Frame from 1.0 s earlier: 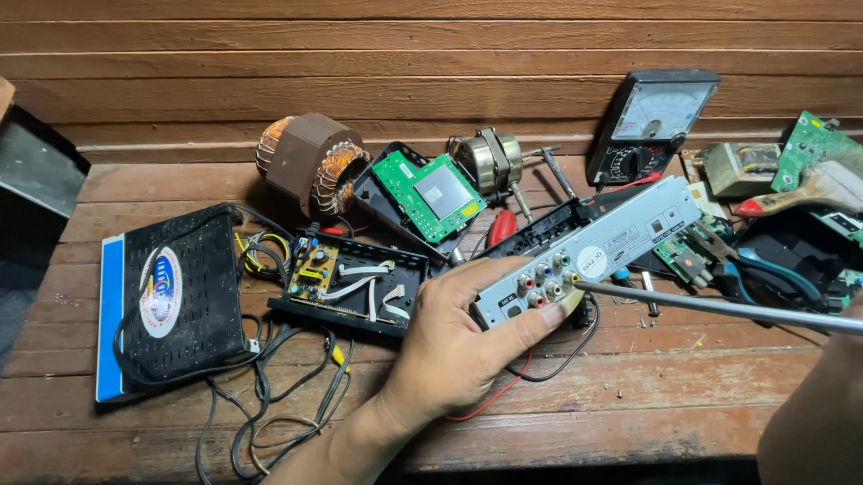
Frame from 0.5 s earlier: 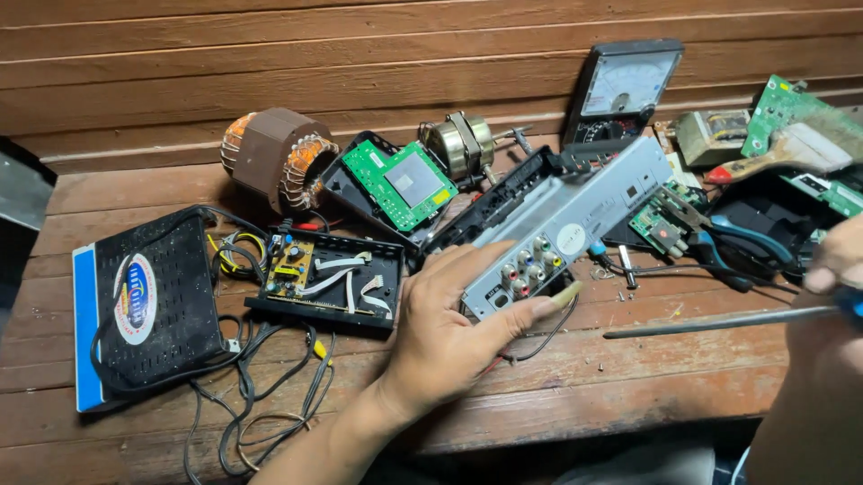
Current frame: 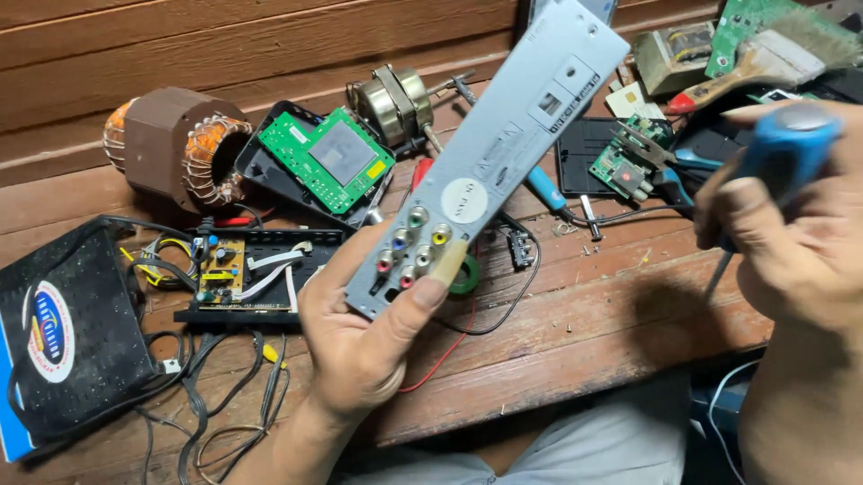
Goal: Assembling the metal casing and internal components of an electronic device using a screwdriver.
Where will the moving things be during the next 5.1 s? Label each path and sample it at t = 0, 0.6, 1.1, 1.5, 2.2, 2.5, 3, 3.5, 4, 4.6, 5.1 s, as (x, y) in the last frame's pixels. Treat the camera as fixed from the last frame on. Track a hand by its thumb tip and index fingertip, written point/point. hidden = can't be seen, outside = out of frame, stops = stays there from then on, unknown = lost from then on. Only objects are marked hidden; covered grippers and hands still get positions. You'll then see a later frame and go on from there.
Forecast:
silver metal device casing: (496, 151) (403, 152) (380, 167) (371, 171) (374, 150) (376, 139) (382, 133) (395, 152) (391, 146) (409, 140) (432, 152)
blue-handled screwdriver: (769, 168) (598, 289) (567, 290) stops
six-socket RCA connector block: (411, 248) (350, 285) (353, 253) (354, 249) (357, 251) (371, 256) (391, 252) (421, 233) (412, 223) (430, 230) (479, 251)
left hand: (440, 285)/(425, 231) (391, 307)/(356, 264) (391, 273)/(333, 224) (393, 264)/(341, 219) (394, 263)/(345, 215) (408, 264)/(348, 219) (425, 251)/(359, 219) (440, 245)/(389, 209) (434, 235)/(384, 203) (452, 239)/(405, 206) (473, 274)/(449, 220)
right hand: (741, 186)/(749, 123) (546, 318)/(520, 276) (510, 389)/(500, 343) (484, 415)/(485, 394) (526, 347)/(515, 348) (529, 220)/(528, 195) (521, 212)/(516, 194) (538, 211)/(532, 188) (540, 214)/(552, 159) (535, 234)/(569, 171) (551, 230)/(541, 219)

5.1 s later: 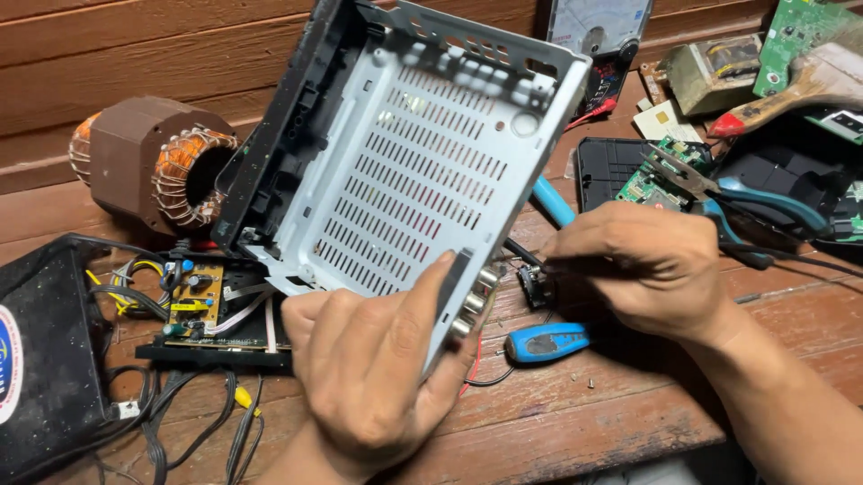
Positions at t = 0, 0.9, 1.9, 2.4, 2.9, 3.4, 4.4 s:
silver metal device casing: (411, 175) (469, 227) (444, 248) (331, 210) (287, 239) (307, 261) (307, 261)
six-socket RCA connector block: (476, 299) hidden hidden (464, 389) (477, 348) (459, 356) (494, 320)
left hand: (466, 329)/(440, 257) (541, 372)/(523, 293) (485, 344)/(489, 340) (491, 429)/(429, 379) (505, 374)/(427, 326) (463, 377)/(428, 324) (470, 305)/(476, 295)
right hand: (566, 269)/(555, 254) (627, 206)/(611, 220) (610, 232)/(609, 231) (470, 136)/(477, 161) (389, 183)/(406, 197) (514, 181)/(515, 192) (521, 325)/(517, 293)

